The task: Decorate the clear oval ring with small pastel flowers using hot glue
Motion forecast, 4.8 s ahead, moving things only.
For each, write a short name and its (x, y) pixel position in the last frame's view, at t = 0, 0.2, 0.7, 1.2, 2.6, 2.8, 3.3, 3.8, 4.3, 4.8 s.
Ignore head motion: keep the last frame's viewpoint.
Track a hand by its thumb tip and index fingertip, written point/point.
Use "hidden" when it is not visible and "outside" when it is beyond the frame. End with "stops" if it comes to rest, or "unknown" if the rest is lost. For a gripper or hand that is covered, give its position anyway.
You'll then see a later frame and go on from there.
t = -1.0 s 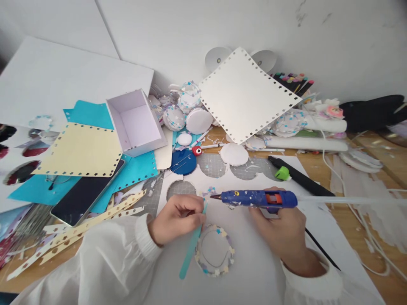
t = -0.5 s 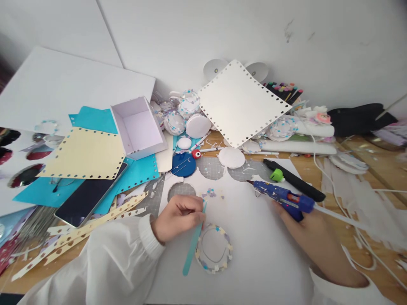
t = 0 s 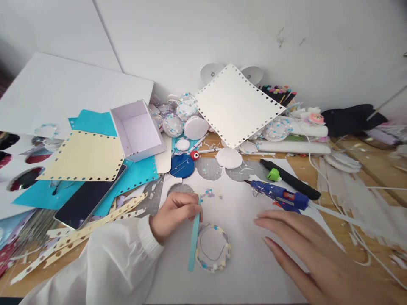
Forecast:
teal tweezers: (195, 236) (197, 234) (223, 218) (240, 199) (233, 201) (233, 201) (229, 202) (231, 202) (231, 198) (225, 206)
small white flower: hidden hidden hidden (214, 220) (209, 222) (208, 222) (206, 223) (210, 224) hidden hidden
left hand: (201, 208)/(195, 225) (201, 204)/(191, 222) (200, 195)/(194, 218) (204, 240)/(194, 239) (203, 235)/(196, 237) (204, 237)/(197, 236) (204, 237)/(197, 236) (204, 238)/(197, 238) (202, 234)/(190, 238) (202, 238)/(189, 241)
right hand: (274, 247)/(261, 226) (228, 225)/(210, 221) (219, 206)/(208, 211) (234, 202)/(236, 199) (228, 208)/(228, 206) (226, 207)/(227, 205) (226, 205)/(227, 202) (226, 206)/(227, 203) (227, 199)/(230, 198) (221, 204)/(227, 206)

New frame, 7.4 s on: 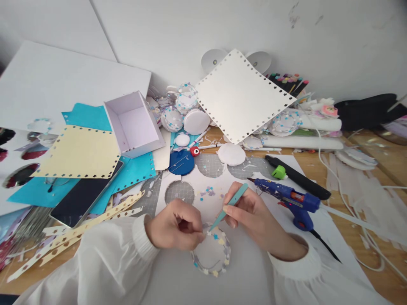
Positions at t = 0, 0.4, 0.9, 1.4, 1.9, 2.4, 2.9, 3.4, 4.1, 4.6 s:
teal tweezers: (229, 206) (231, 205) (230, 207) (235, 205) (233, 201) (254, 241) (244, 223) (233, 204) (232, 198) (256, 243)
clear ring with pastel flowers: (211, 251) (219, 259) (216, 261) (207, 242) (206, 242) (204, 241) (205, 241) (208, 243) (207, 251) (205, 243)
left hand: (204, 238)/(189, 244) (204, 239)/(190, 245) (203, 239)/(187, 240) (204, 236)/(185, 234) (204, 235)/(185, 233) (205, 231)/(188, 230) (202, 232)/(187, 231) (202, 232)/(185, 230) (200, 238)/(186, 236) (198, 233)/(186, 233)
right hand: (223, 206)/(229, 205) (224, 205)/(230, 205) (225, 205)/(230, 205) (227, 207)/(234, 206) (229, 201)/(235, 201) (237, 238)/(236, 234) (232, 226)/(234, 221) (227, 204)/(232, 207) (230, 195)/(235, 201) (242, 241)/(240, 239)

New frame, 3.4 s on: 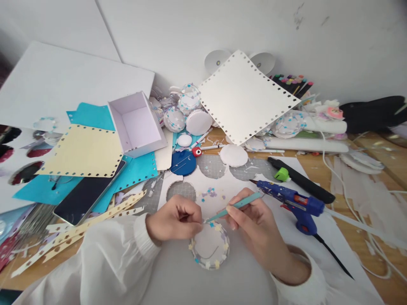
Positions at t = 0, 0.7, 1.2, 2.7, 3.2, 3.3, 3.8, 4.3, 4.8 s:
teal tweezers: (235, 206) (234, 199) (259, 245) (252, 250) (253, 228) (252, 214) (244, 212) (240, 212) (239, 211)
clear ring with pastel flowers: (210, 244) (209, 252) (207, 244) (206, 243) (207, 249) (207, 255) (207, 246) stops
small white flower: hidden (214, 208) hidden hidden hidden (208, 211) (207, 208) stops
left hand: (204, 233)/(187, 230) (201, 239)/(188, 237) (199, 234)/(187, 233) (204, 235)/(189, 232) (205, 241)/(190, 238) (206, 244)/(191, 242) (212, 226)/(189, 235) (204, 212)/(206, 205) (205, 213)/(206, 212)
right hand: (230, 205)/(234, 208) (232, 196)/(237, 202) (244, 244)/(242, 241) (239, 253)/(232, 244) (239, 232)/(244, 224) (239, 215)/(249, 216) (239, 209)/(245, 213) (233, 209)/(241, 213) (235, 211)/(240, 214)

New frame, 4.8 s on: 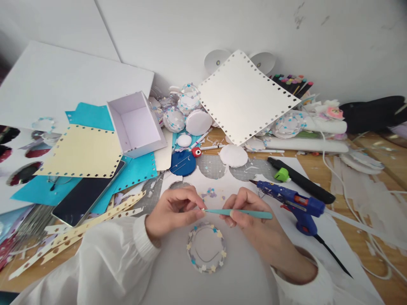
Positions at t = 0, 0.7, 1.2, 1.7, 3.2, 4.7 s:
teal tweezers: (239, 213) (260, 217) (248, 222) (245, 227) (242, 214) (183, 217)
small white flower: (204, 210) (206, 211) (208, 213) (206, 209) (204, 197) hidden
left hand: (205, 214)/(206, 213) (202, 206)/(201, 208) (207, 214)/(206, 215) (206, 205)/(204, 208) (213, 226)/(221, 214) (192, 188)/(183, 198)
right hand: (234, 212)/(240, 215) (250, 213)/(256, 215) (239, 217)/(248, 215) (238, 224)/(248, 224) (235, 213)/(253, 219) (320, 238)/(344, 235)

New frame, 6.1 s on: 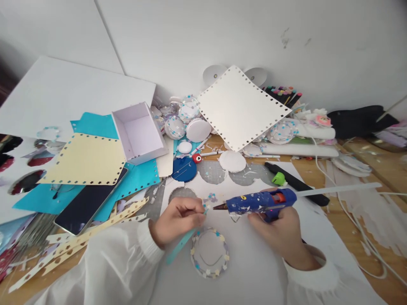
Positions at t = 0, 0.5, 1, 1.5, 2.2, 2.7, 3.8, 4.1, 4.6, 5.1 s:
blue hot glue gun: (262, 202) (259, 203) (258, 203) (257, 203) (281, 190) (275, 186) stops
teal tweezers: (182, 244) (182, 245) (183, 247) (182, 247) (183, 246) (183, 244) (204, 237) (250, 195) (240, 202) (239, 203)
small white flower: (207, 208) (207, 209) (207, 209) (206, 209) hidden hidden hidden (216, 209) (215, 228) (214, 228)
left hand: (207, 218)/(195, 227) (208, 220)/(197, 227) (208, 220)/(195, 228) (207, 221)/(195, 228) (204, 219)/(198, 226) (203, 218)/(198, 228) (196, 193)/(189, 208) (204, 216)/(187, 233) (207, 243)/(196, 246) (206, 239)/(196, 244)
right hand: (252, 208)/(255, 209) (252, 208)/(254, 203) (252, 208)/(253, 202) (252, 208)/(254, 202) (263, 193)/(275, 193) (264, 190)/(270, 191) (203, 212)/(192, 221) (235, 199)/(240, 198) (230, 210)/(235, 209) (228, 211)/(233, 210)

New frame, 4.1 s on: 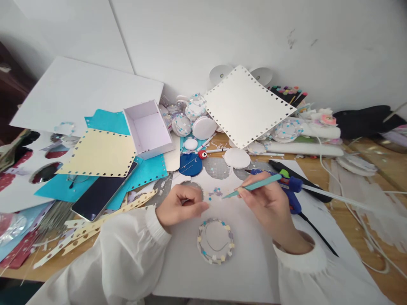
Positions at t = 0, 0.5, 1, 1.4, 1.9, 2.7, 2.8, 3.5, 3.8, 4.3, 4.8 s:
teal tweezers: (254, 186) (245, 192) (244, 194) (244, 195) (244, 195) (243, 203) (243, 200) (239, 195) (235, 196) (245, 195) (248, 196)
small white flower: (222, 198) (221, 215) (220, 215) (220, 217) (220, 216) (218, 215) (219, 214) (218, 217) (218, 217) hidden hidden
left hand: (211, 204)/(194, 220) (213, 229)/(203, 232) (213, 226)/(203, 229) (211, 224)/(203, 229) (212, 223)/(202, 229) (215, 220)/(202, 227) (214, 219)/(202, 227) (213, 221)/(199, 226) (216, 221)/(199, 226) (220, 222)/(202, 229) (208, 190)/(207, 209)
right hand: (241, 189)/(245, 188) (235, 199)/(240, 199) (233, 200)/(238, 200) (234, 202)/(238, 203) (232, 202)/(236, 202) (232, 214)/(235, 213) (233, 209)/(235, 209) (231, 200)/(236, 199) (229, 198)/(232, 198) (232, 195)/(235, 196) (235, 196)/(239, 198)

